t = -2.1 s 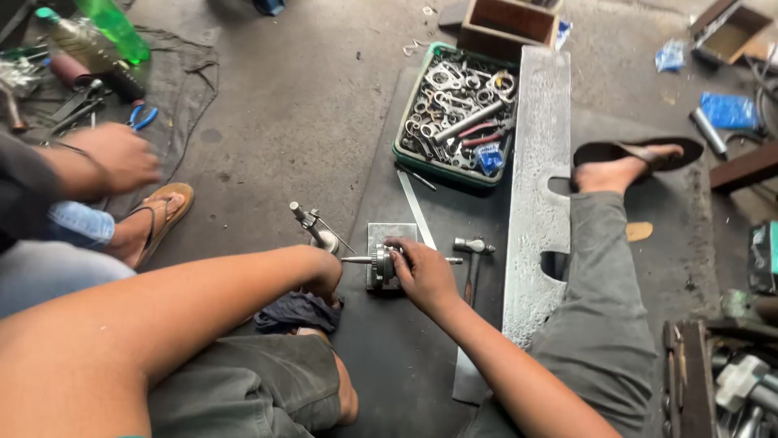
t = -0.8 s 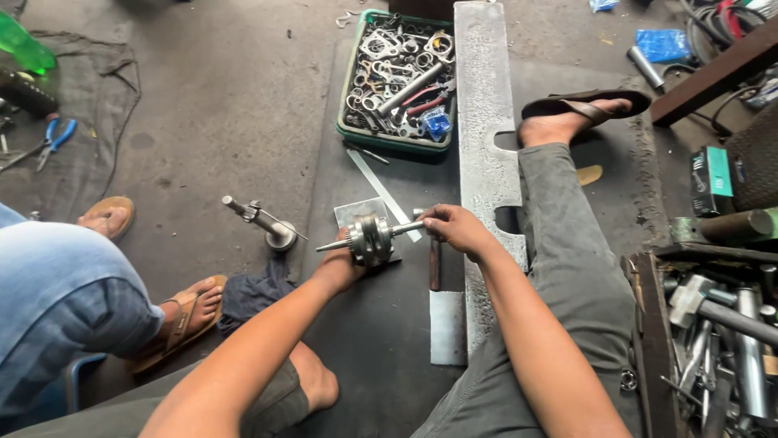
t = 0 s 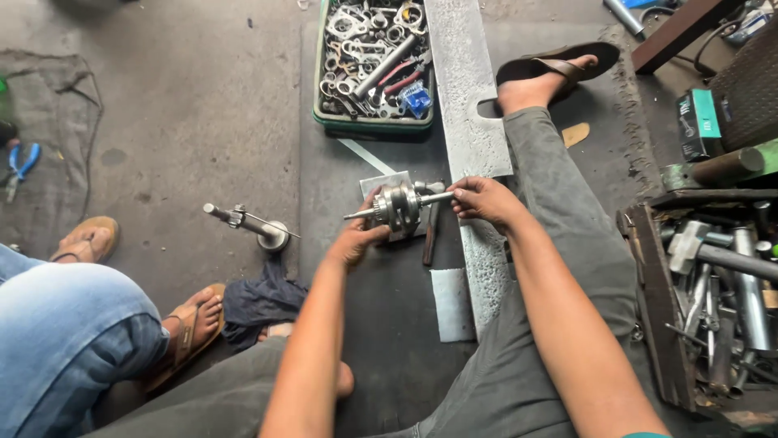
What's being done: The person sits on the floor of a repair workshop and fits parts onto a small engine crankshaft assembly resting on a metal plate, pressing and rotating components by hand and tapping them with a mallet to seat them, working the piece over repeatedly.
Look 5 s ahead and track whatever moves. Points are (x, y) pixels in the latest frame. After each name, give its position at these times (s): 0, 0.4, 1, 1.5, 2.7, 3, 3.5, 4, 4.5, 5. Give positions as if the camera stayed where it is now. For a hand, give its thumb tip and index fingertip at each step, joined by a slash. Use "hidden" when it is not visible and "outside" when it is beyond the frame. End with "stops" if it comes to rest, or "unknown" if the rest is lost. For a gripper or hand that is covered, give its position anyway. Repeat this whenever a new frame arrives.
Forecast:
steel crankshaft assembly: (397, 207) (391, 211) (379, 214) stops
left hand: (389, 233)/(380, 188) (379, 221)/(369, 199) (369, 224)/(363, 201) stops
right hand: (454, 191)/(448, 194) (449, 202)/(429, 219) (386, 230)/(385, 222) (383, 223)/(378, 220) (385, 214)/(377, 206) (389, 214)/(377, 205) (391, 214)/(379, 200) (387, 217)/(381, 207) (387, 220)/(380, 208) (386, 215)/(378, 201)

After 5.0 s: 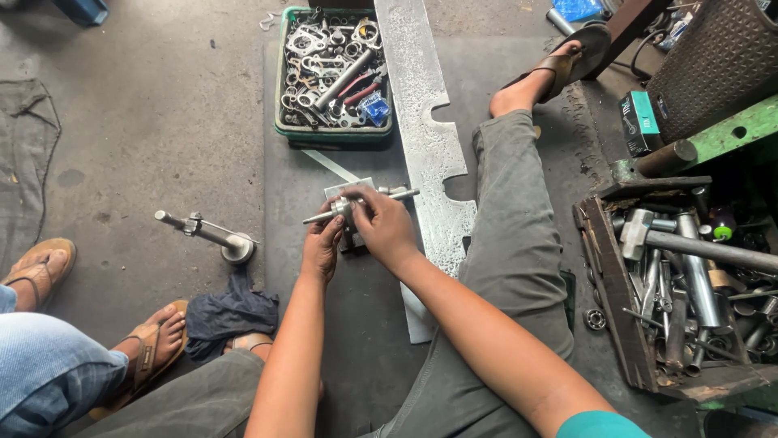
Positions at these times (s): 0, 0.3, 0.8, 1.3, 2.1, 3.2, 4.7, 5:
left hand: (342, 220)/(335, 198) (343, 218)/(335, 197) (343, 218)/(336, 197) (315, 220)/(314, 210) (259, 200)/(298, 169) (264, 198)/(292, 170) (308, 216)/(309, 212) (329, 219)/(329, 210)

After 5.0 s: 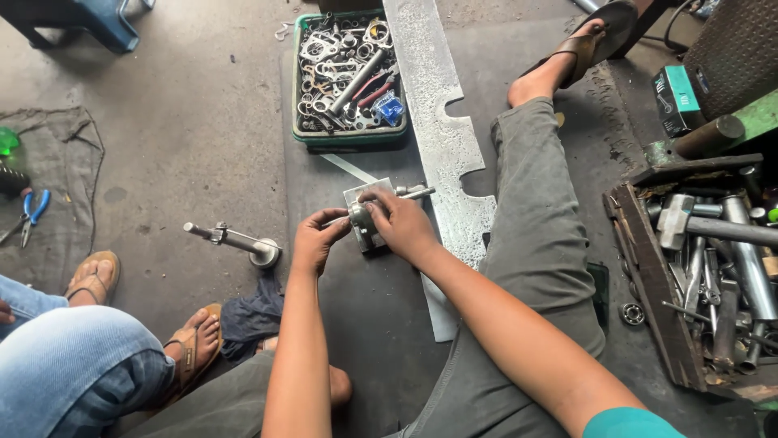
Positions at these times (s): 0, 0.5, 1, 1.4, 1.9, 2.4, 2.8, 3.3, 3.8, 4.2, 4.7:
metal gauge stand with round base and pointer: (238, 242) (238, 242) (238, 242) (238, 242) (238, 242) (253, 222) (291, 196) (319, 179) (319, 179) (319, 179) (308, 174)
left hand: (346, 221)/(346, 212) (345, 221)/(345, 211) (341, 221)/(340, 213) (330, 221)/(330, 217) (291, 242)/(294, 226) (235, 201)/(267, 209) (273, 188)/(294, 195) (333, 194)/(343, 190) (335, 213)/(343, 211) (300, 178)/(284, 174) (306, 155)/(308, 151)
right hand: (371, 206)/(364, 195) (363, 204)/(358, 195) (365, 208)/(362, 198) (370, 211)/(367, 204) (371, 202)/(368, 194) (377, 214)/(372, 209) (379, 215)/(375, 211) (376, 214)/(372, 205) stops

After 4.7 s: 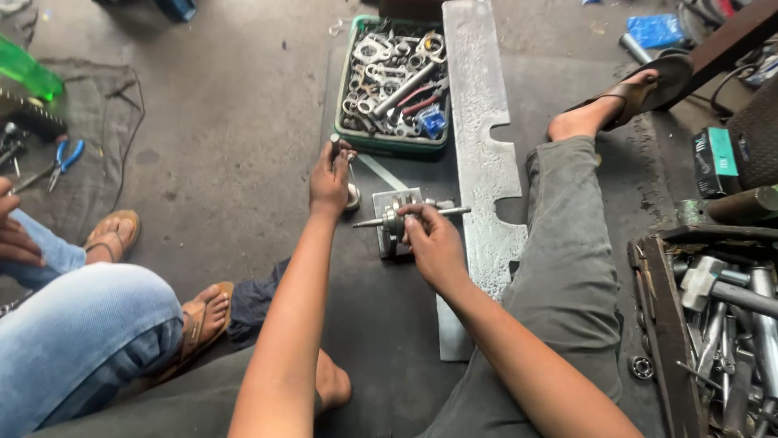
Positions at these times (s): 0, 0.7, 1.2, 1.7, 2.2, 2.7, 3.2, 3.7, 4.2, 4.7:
left hand: (344, 155)/(347, 151) (341, 155)/(346, 148) (340, 180)/(303, 173) (353, 206)/(371, 214) (365, 207)/(372, 202) (374, 209)/(366, 209) (376, 213)/(375, 212) (376, 205)/(380, 204) (373, 207)/(377, 204) (379, 210)/(380, 207)
right hand: (408, 220)/(399, 216) (404, 223)/(397, 218) (407, 212)/(401, 204) (404, 217)/(397, 200) (405, 216)/(393, 194) (408, 248)/(403, 195) (403, 250)/(404, 195) (397, 242)/(398, 185) (393, 228)/(388, 208) (399, 220)/(392, 214)

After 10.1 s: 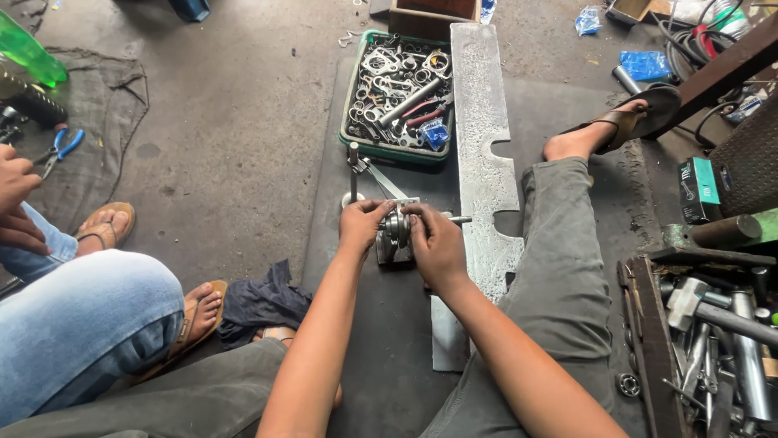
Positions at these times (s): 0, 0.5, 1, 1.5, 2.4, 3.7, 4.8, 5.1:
left hand: (392, 201)/(393, 204) (391, 207)/(392, 208) (369, 200)/(380, 206) (371, 191)/(380, 191) (384, 214)/(380, 204) (380, 205)/(384, 207) (387, 215)/(377, 200) (385, 221)/(387, 212)

